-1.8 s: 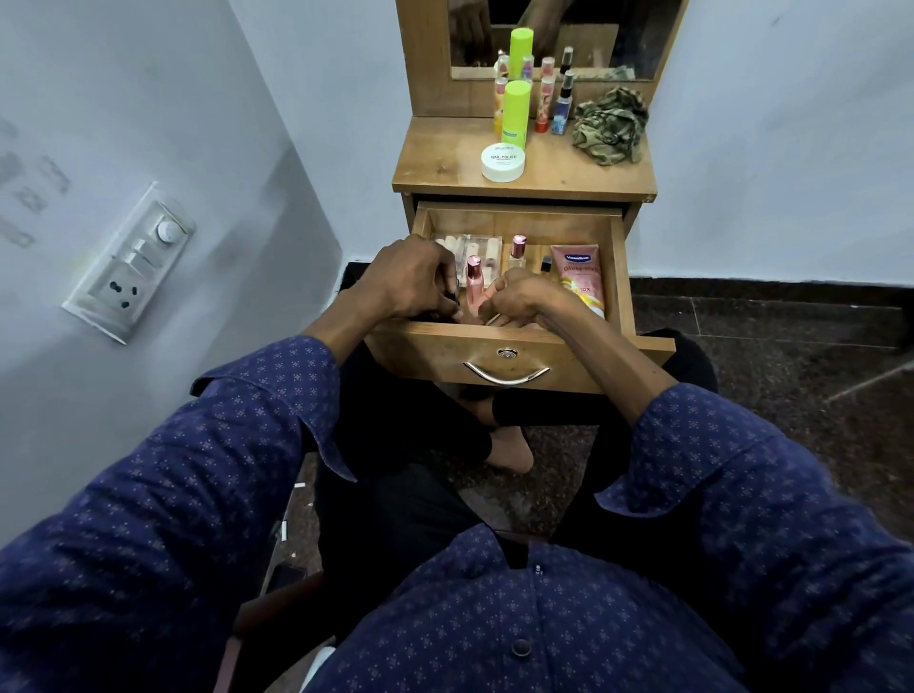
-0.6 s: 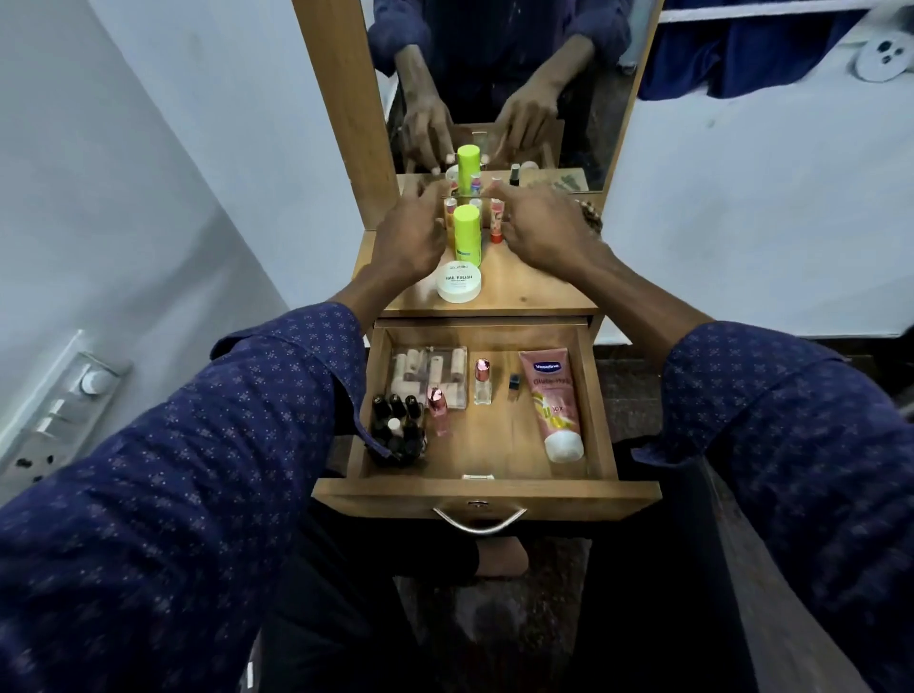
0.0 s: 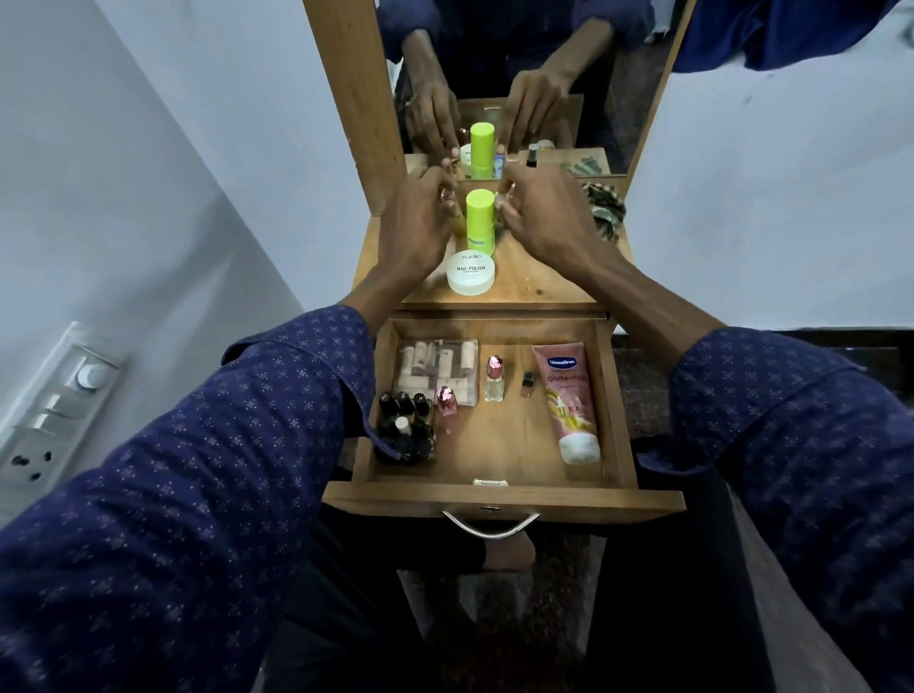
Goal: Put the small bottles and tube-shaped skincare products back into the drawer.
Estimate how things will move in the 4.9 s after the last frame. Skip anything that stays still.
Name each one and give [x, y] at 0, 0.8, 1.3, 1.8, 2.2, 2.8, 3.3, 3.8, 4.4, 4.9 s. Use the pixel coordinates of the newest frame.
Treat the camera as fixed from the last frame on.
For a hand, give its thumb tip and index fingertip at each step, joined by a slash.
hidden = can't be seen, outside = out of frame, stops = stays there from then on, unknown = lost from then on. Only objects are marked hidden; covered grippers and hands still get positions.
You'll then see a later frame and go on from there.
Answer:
lip balm tube with yellow cap: [464, 262] [467, 356] [427, 442] [389, 453] hidden hidden hidden [377, 463] stops
lip balm tube with blue cap: hidden [488, 380] [445, 460] [403, 462] hidden hidden hidden [393, 463] stops
left hand: [437, 208]/[451, 197] [456, 349]/[448, 343] [413, 442]/[418, 426] [380, 453]/[384, 439] [371, 474]/[385, 463] [379, 466]/[397, 455] [421, 406]/[421, 404] [481, 259]/[472, 244] [513, 186]/[508, 183] [515, 190]/[520, 197]
right hand: [503, 196]/[507, 190] [486, 337]/[501, 332] [443, 444]/[456, 435] [413, 456]/[424, 454] [402, 464]/[402, 474] [421, 455]/[403, 466] [455, 395]/[447, 408] [540, 254]/[536, 258] [535, 195]/[540, 163] [550, 194]/[551, 184]

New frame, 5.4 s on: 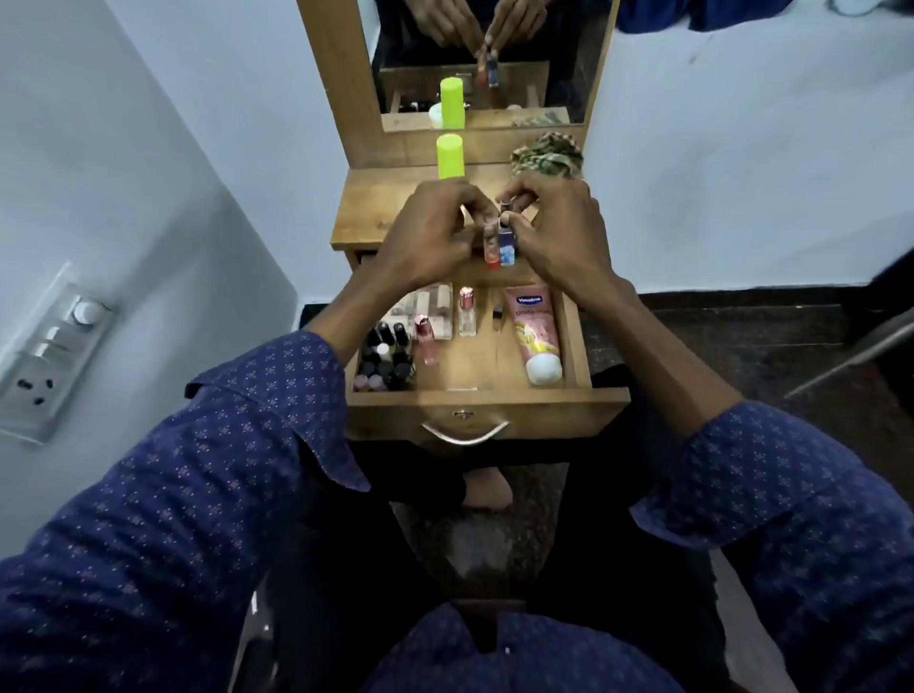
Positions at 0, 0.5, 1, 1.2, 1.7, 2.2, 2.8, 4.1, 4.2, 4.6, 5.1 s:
lip balm tube with red cap: [491, 243] [426, 356] [399, 370] [389, 375] [392, 379] [392, 380] [392, 380] [392, 380] [392, 380] [392, 380] hidden
small dark blue spray bottle: [507, 240] [448, 348] [418, 370] [410, 375] stops
pink perfume bottle with metallic cap: [426, 340] [426, 340] [426, 340] [426, 340] [426, 340] [426, 340] [419, 340] [440, 326] [437, 328] [414, 342] [413, 343]
left hand: [479, 229]/[486, 223] [410, 344]/[419, 333] [377, 363]/[388, 351] [373, 377]/[391, 368] [387, 386]/[395, 375] [384, 353]/[389, 352] [409, 329]/[408, 320] [406, 311]/[413, 309] [404, 317]/[410, 311] [413, 332]/[412, 311] [419, 340]/[414, 326]
right hand: [510, 212]/[506, 201] [452, 328]/[447, 320] [428, 361]/[418, 354] [422, 373]/[416, 363] [428, 382]/[417, 379] [443, 361]/[435, 363] [435, 361]/[436, 361] [441, 334]/[445, 336] [440, 337]/[450, 342] [436, 347]/[430, 353] [485, 312]/[489, 296]

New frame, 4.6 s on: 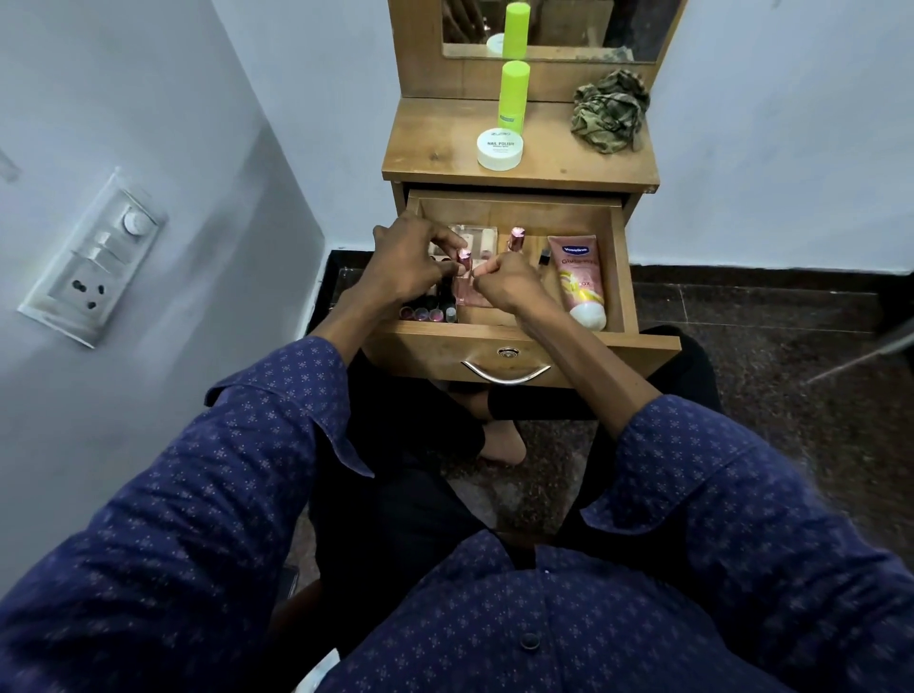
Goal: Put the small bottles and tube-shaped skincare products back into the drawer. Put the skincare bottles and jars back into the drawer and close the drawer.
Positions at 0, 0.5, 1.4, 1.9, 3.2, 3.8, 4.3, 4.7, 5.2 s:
clear perfume bottle with pink cap: [516, 243] [516, 243] [468, 302] stops
tiny vial with black cap: [544, 263] [544, 263] [544, 263] [544, 263] [544, 268] [479, 314] hidden hidden hidden
left hand: [460, 269]/[461, 247] [466, 277]/[462, 262] [460, 285]/[462, 255] [459, 275]/[461, 254] [469, 247]/[467, 254] [469, 251]/[463, 256] [475, 253]/[464, 261] [481, 228]/[473, 241] [476, 151]/[469, 133]
right hand: [481, 286]/[474, 292] [536, 253]/[542, 236] [476, 320]/[480, 294] [479, 323]/[476, 295] [549, 265]/[546, 263] [482, 322]/[479, 318] [488, 320]/[481, 322] [515, 246]/[510, 248] [533, 175]/[527, 152]

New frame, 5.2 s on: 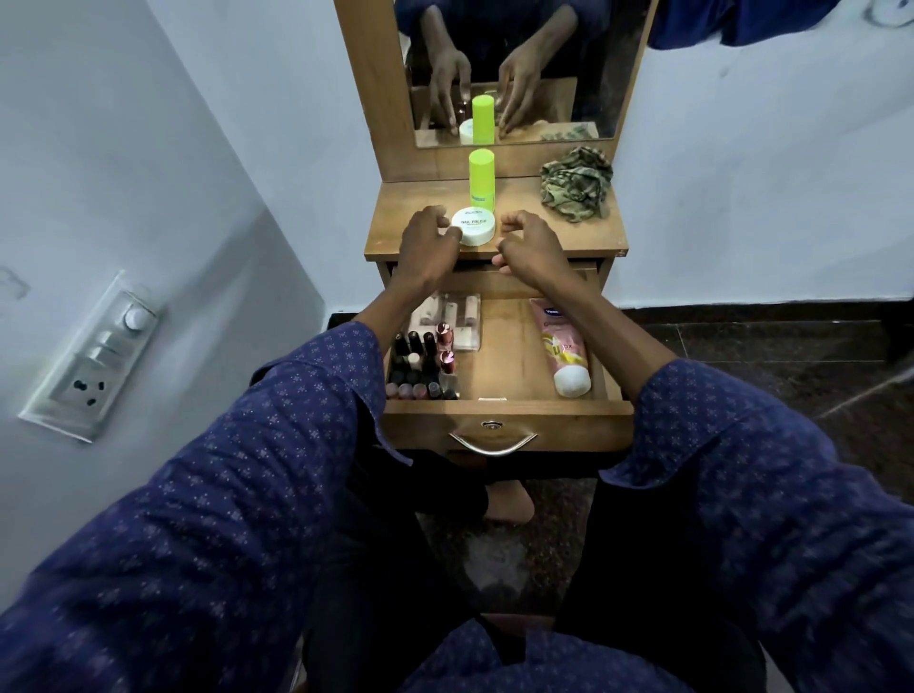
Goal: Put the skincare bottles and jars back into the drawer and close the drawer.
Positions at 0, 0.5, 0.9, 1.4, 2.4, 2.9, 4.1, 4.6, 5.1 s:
round white jar: [473, 226] [494, 248] [506, 301] [508, 304] [474, 323] stops
lime green bottle: [483, 180] [483, 180] [483, 180] [483, 180] [479, 181] [471, 234] [468, 351] stops
left hand: [450, 230]/[444, 212] [463, 253]/[468, 243] [476, 289]/[487, 296] [478, 308]/[478, 322] [449, 268]/[448, 286] [427, 283]/[432, 291] [430, 311]/[426, 319] [480, 367]/[461, 305] [488, 408]/[475, 305]
right hand: [505, 247]/[499, 226] [522, 262]/[516, 236] [518, 314]/[519, 302] [505, 319]/[510, 313] [474, 178]/[491, 148] [480, 232]/[489, 201] [484, 376]/[470, 336] [480, 371]/[482, 335] [509, 413]/[495, 329]

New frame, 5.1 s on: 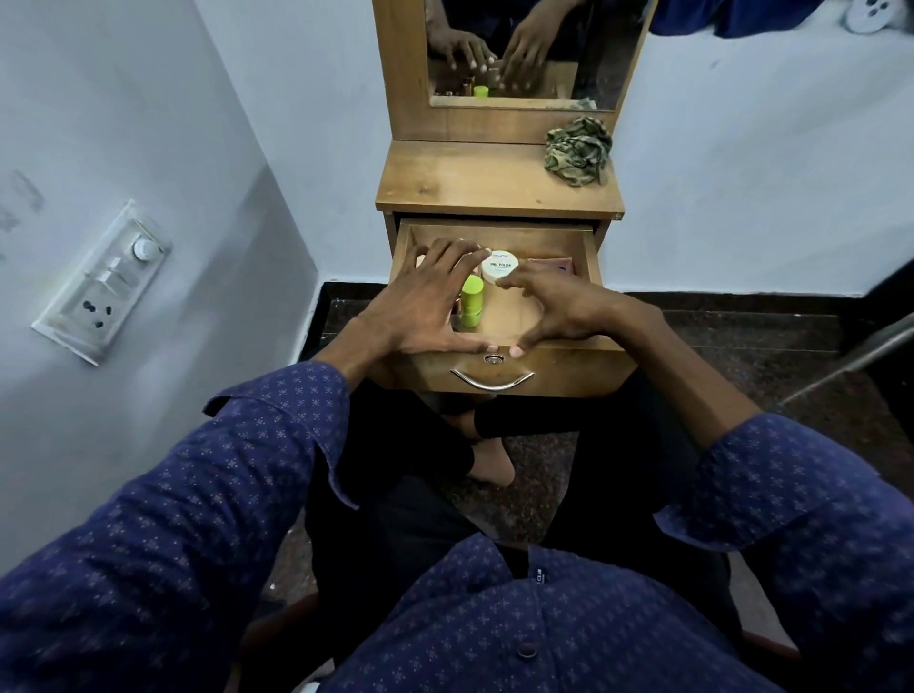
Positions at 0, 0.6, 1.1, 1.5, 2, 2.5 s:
wooden drawer with metal handle: [494, 312] [498, 264] [500, 237] [502, 237] [502, 237] hidden
left hand: [494, 344]/[484, 251] [500, 270]/[475, 195] [490, 219]/[479, 172] [481, 224]/[478, 173] [499, 213]/[482, 170] [492, 182]/[471, 151]
right hand: [512, 353]/[500, 279] [509, 277]/[520, 201] [512, 226]/[519, 199] [517, 223]/[518, 199] [514, 219]/[518, 201] [507, 189]/[510, 159]

